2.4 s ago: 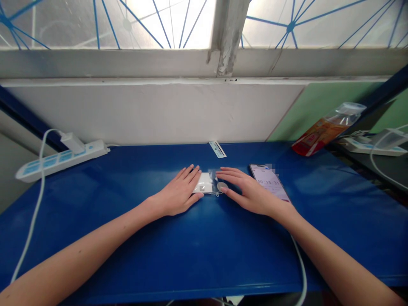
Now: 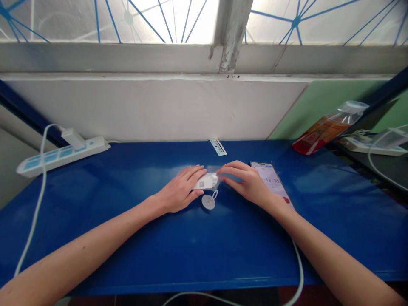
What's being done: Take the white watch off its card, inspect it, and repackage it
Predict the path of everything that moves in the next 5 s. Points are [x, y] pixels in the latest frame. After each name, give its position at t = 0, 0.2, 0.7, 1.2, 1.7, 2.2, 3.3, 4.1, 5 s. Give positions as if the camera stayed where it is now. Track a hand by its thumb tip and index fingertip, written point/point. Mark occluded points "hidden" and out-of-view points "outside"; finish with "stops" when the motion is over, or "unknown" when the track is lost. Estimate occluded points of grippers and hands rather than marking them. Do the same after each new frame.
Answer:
clear plastic packet with white card and round tag: [207, 181] [212, 172] [211, 185] [209, 185] [209, 185] [208, 185] [209, 185] [207, 181] [207, 181]
left hand: [204, 190]/[208, 172] [197, 183]/[204, 167] [204, 201]/[205, 161] [206, 205]/[202, 169] [204, 205]/[201, 169] [204, 206]/[202, 169] [198, 195]/[201, 167] [200, 195]/[200, 169] [201, 197]/[201, 171]
right hand: [223, 178]/[216, 174] [228, 173]/[224, 170] [219, 170]/[215, 163] [216, 195]/[210, 166] [213, 197]/[209, 168] [216, 200]/[214, 166] [222, 184]/[222, 174] [224, 193]/[218, 166] [225, 194]/[218, 168]

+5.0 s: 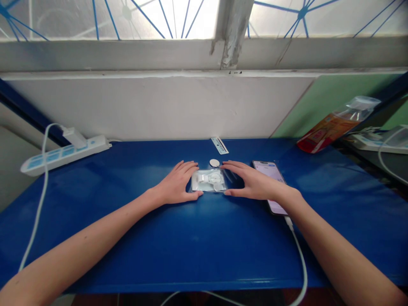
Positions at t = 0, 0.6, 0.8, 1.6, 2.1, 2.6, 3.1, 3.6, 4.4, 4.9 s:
white wristwatch: [210, 178] hidden hidden hidden hidden hidden hidden hidden hidden [219, 179]
left hand: [202, 196]/[202, 170] [200, 182]/[201, 171] [201, 184]/[201, 167] [199, 190]/[199, 167] [200, 190]/[198, 167] [201, 189]/[200, 169] [202, 189]/[200, 170] [201, 190]/[202, 170] [194, 186]/[199, 169] [202, 187]/[202, 170]
right hand: [226, 193]/[220, 166] [225, 183]/[215, 175] [227, 172]/[219, 165] [223, 191]/[220, 167] [222, 192]/[220, 167] [212, 184]/[212, 169] [223, 177]/[208, 170] [225, 178]/[208, 170] [224, 180]/[215, 175] [218, 186]/[213, 177]

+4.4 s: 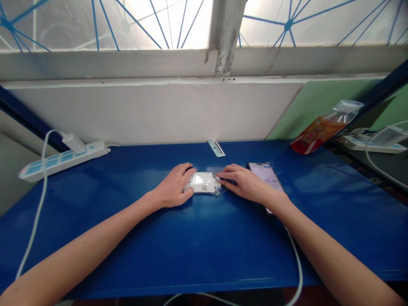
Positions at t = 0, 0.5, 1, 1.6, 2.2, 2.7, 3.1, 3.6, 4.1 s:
clear plastic packet with white card and round tag: [204, 183] [203, 180] [202, 180] [202, 179] [199, 180] [185, 175] stops
white wristwatch: hidden [216, 181] [218, 179] [220, 177] [242, 162] [211, 154] [202, 163] [202, 163] [204, 157]
left hand: [192, 188]/[197, 172] [200, 190]/[200, 173] [200, 188]/[199, 170] [200, 189]/[199, 172] [201, 191]/[197, 164] [219, 176]/[223, 183] [209, 177]/[216, 187] [210, 178]/[218, 187] [205, 172]/[213, 179]
right hand: [221, 182]/[212, 177] [215, 188]/[211, 180] [225, 182]/[221, 177] [224, 178]/[215, 175] [249, 143]/[239, 154] [210, 126]/[199, 133] [202, 141]/[183, 154] [202, 141]/[183, 156] [204, 141]/[190, 147]

